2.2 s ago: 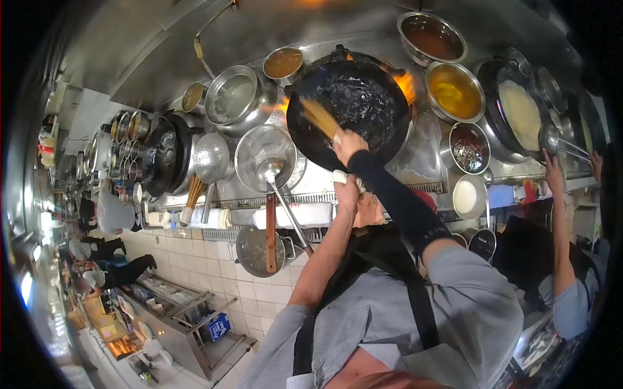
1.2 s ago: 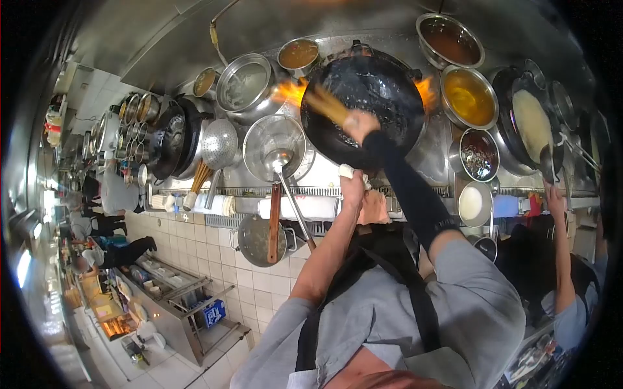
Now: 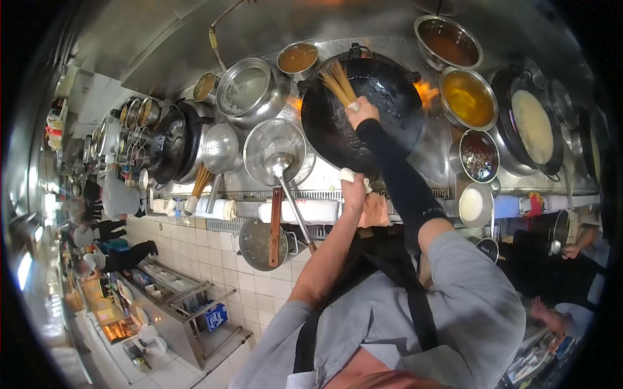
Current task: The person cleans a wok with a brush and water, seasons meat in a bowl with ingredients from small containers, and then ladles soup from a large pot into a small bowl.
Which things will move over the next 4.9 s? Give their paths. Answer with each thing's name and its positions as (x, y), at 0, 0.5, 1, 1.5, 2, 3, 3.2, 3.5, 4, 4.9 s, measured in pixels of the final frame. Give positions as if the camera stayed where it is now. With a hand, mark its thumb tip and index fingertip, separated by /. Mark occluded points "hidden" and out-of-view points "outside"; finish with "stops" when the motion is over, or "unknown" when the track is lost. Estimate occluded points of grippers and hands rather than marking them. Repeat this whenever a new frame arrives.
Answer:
black wok: (362, 115) (362, 114) (358, 114) (358, 117) (354, 135) (373, 130) (356, 129) (359, 117) stops
bamboo wok brush: (342, 88) (349, 100) (363, 90) (365, 91) (430, 155) (414, 182) (435, 181) stops
small white cloth: (349, 176) (348, 176) (350, 176) (349, 177) (318, 190) (337, 202) (316, 185) (340, 179) (289, 242) (244, 234)
long-handled steel ladle: (289, 194) (289, 194) (289, 194) (289, 194) (289, 194) (289, 194) (289, 194) (289, 194) (292, 186) (266, 93)
left hand: (361, 174)/(360, 175) (361, 174)/(360, 175) (362, 176)/(360, 176) (361, 174)/(360, 175) (332, 192)/(329, 191) (349, 206)/(331, 193) (330, 189)/(326, 182) (350, 176)/(348, 173) (292, 236)/(298, 232) (252, 231)/(253, 221)
right hand: (351, 106)/(357, 104) (359, 116)/(362, 114) (379, 109)/(380, 104) (378, 105)/(379, 104) (457, 185)/(460, 172) (429, 189)/(423, 189) (435, 209)/(437, 198) (410, 214)/(418, 203) (288, 227)/(293, 225) (273, 123)/(272, 127)

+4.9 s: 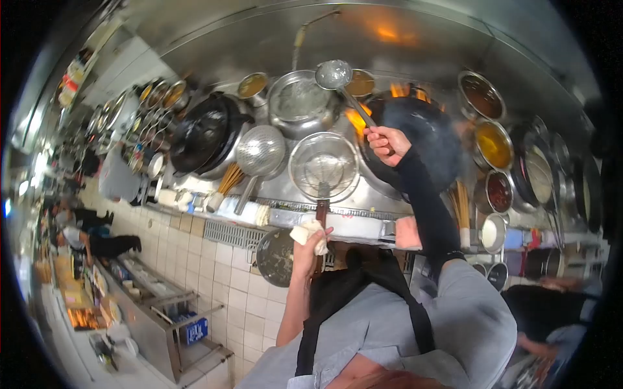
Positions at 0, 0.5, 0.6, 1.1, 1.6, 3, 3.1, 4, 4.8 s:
black wok: (411, 146) (411, 146) (411, 146) (411, 146) (411, 146) (409, 146) (410, 146) (408, 158) (439, 154)
bamboo wok brush: (461, 214) (461, 214) (461, 214) (461, 214) (462, 211) (408, 137) (407, 160) (478, 187) (447, 204)
small white cloth: (309, 235) (397, 213) (407, 214) (411, 211) (338, 229) (408, 193) (407, 193) (395, 201) (436, 211)
long-handled steel ladle: (354, 102) (412, 164) (410, 164) (399, 164) (325, 190) (330, 211) stops
left hand: (321, 232)/(320, 223) (392, 203)/(400, 204) (400, 199)/(408, 203) (414, 210)/(403, 208) (351, 233)/(345, 228) (416, 194)/(414, 196) (416, 195)/(413, 196) (401, 206)/(399, 206) (434, 215)/(421, 199)
right hand: (373, 129)/(370, 132) (415, 201)/(417, 199) (419, 220)/(421, 219) (432, 232)/(434, 231) (459, 237)/(469, 229) (420, 154)/(422, 147) (424, 178)/(425, 168) (498, 207)/(499, 191) (457, 198)/(454, 200)

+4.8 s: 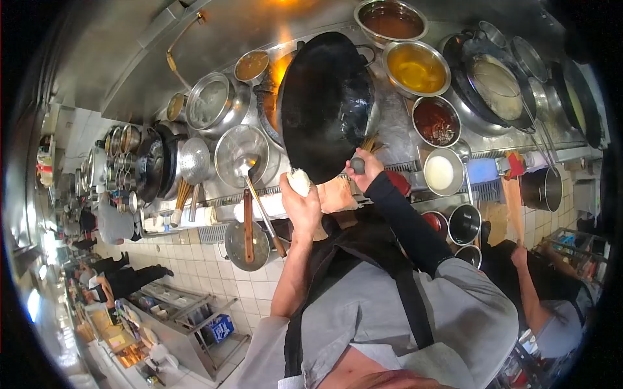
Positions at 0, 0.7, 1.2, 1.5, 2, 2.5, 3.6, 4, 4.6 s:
black wok: (326, 107) (313, 103) stops
bamboo wok brush: (363, 156) (395, 155) stops
small white cloth: (299, 182) (308, 162) (351, 192) (345, 192) (340, 194) (335, 197) stops
long-handled steel ladle: (256, 194) (256, 194) (256, 194) (256, 194) (224, 109) (213, 108) (219, 101) (207, 110) (295, 98)
left hand: (308, 184)/(287, 172) (315, 158)/(317, 160) (346, 207)/(331, 182) (330, 203)/(313, 181) (223, 255)/(220, 255) (250, 272)/(249, 274) (258, 277)/(260, 279) (282, 297)/(285, 296) (242, 261)/(243, 261)
right hand: (358, 149)/(357, 151) (383, 195)/(386, 179) (326, 243)/(321, 230) (275, 242)/(277, 241) (231, 146)/(236, 139) (209, 126)/(210, 130) (228, 130)/(233, 124) (207, 124)/(207, 130) (300, 138)/(309, 140)

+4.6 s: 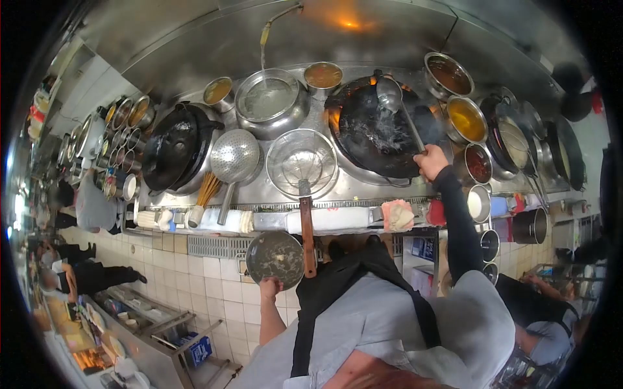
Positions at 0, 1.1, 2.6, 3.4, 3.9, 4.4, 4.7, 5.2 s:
long-handled steel ladle: (405, 119) (355, 105) (328, 206) stops
left hand: (276, 278)/(278, 278) (295, 310)/(296, 309) (412, 246)/(411, 240) (435, 341)/(436, 338) (428, 334)/(429, 330) (422, 310)/(423, 306) (418, 300)/(419, 296) (418, 293)/(418, 290)
right hand: (415, 154)/(419, 157) (384, 131)/(376, 135) (380, 251)/(384, 244) outside outside outside outside outside

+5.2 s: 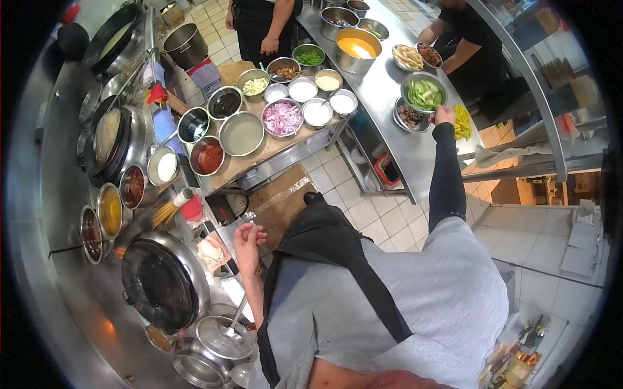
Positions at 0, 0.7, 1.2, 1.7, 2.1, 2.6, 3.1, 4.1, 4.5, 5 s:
shallow steel bowl: (423, 92) (155, 268) (118, 305) (180, 190) (451, 108) (465, 125) (455, 123) hidden hidden hidden
sliced green peppers: (423, 94) (172, 229) (165, 281) stops
steel bowl of meat: (412, 116) (412, 116) (412, 116) (412, 116) (412, 116) (412, 116) (414, 111) (294, 150) (295, 146) (318, 120)
small metal seasoning spoon: (322, 104) (322, 104) (322, 104) (322, 104) (322, 104) (322, 104) (322, 104) (320, 116) (319, 120) (345, 79)
left hand: (254, 227)/(252, 225) (233, 276)/(232, 274) (254, 321)/(252, 317) (222, 273)/(219, 270) (266, 181)/(265, 178) (399, 121)/(397, 123) (407, 108)/(403, 111) (289, 169)/(289, 174) (289, 164)/(288, 170) (309, 133)/(308, 138)
right hand: (436, 103)/(436, 108) (168, 243)/(174, 237) (129, 294)/(127, 293) (207, 174)/(213, 172) (444, 119)/(440, 120) (454, 140)/(453, 142) (393, 146)/(391, 145) (335, 107)/(332, 106) (336, 108)/(332, 109) (360, 80)/(357, 79)

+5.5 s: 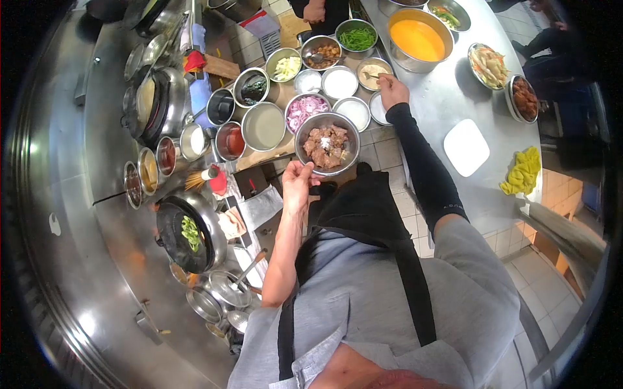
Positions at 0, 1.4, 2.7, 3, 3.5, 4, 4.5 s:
steel bowl of meat: (327, 144) (300, 150) (284, 161) (267, 154) (256, 119) (253, 93) (272, 71)
small metal seasoning spoon: (373, 76) (344, 85) hidden hidden (314, 88) (314, 88) hidden
left hand: (311, 163)/(309, 166) (287, 170)/(286, 176) (273, 184)/(270, 188) (255, 178)/(253, 181) (239, 139)/(236, 141) (238, 110)/(234, 116) (258, 84)/(254, 89)
right hand: (382, 79)/(380, 76) (358, 82)/(354, 81) (338, 53)/(340, 51) (325, 51)/(329, 49) (325, 67)/(325, 66) (326, 70)/(328, 69) (328, 80)/(327, 75)

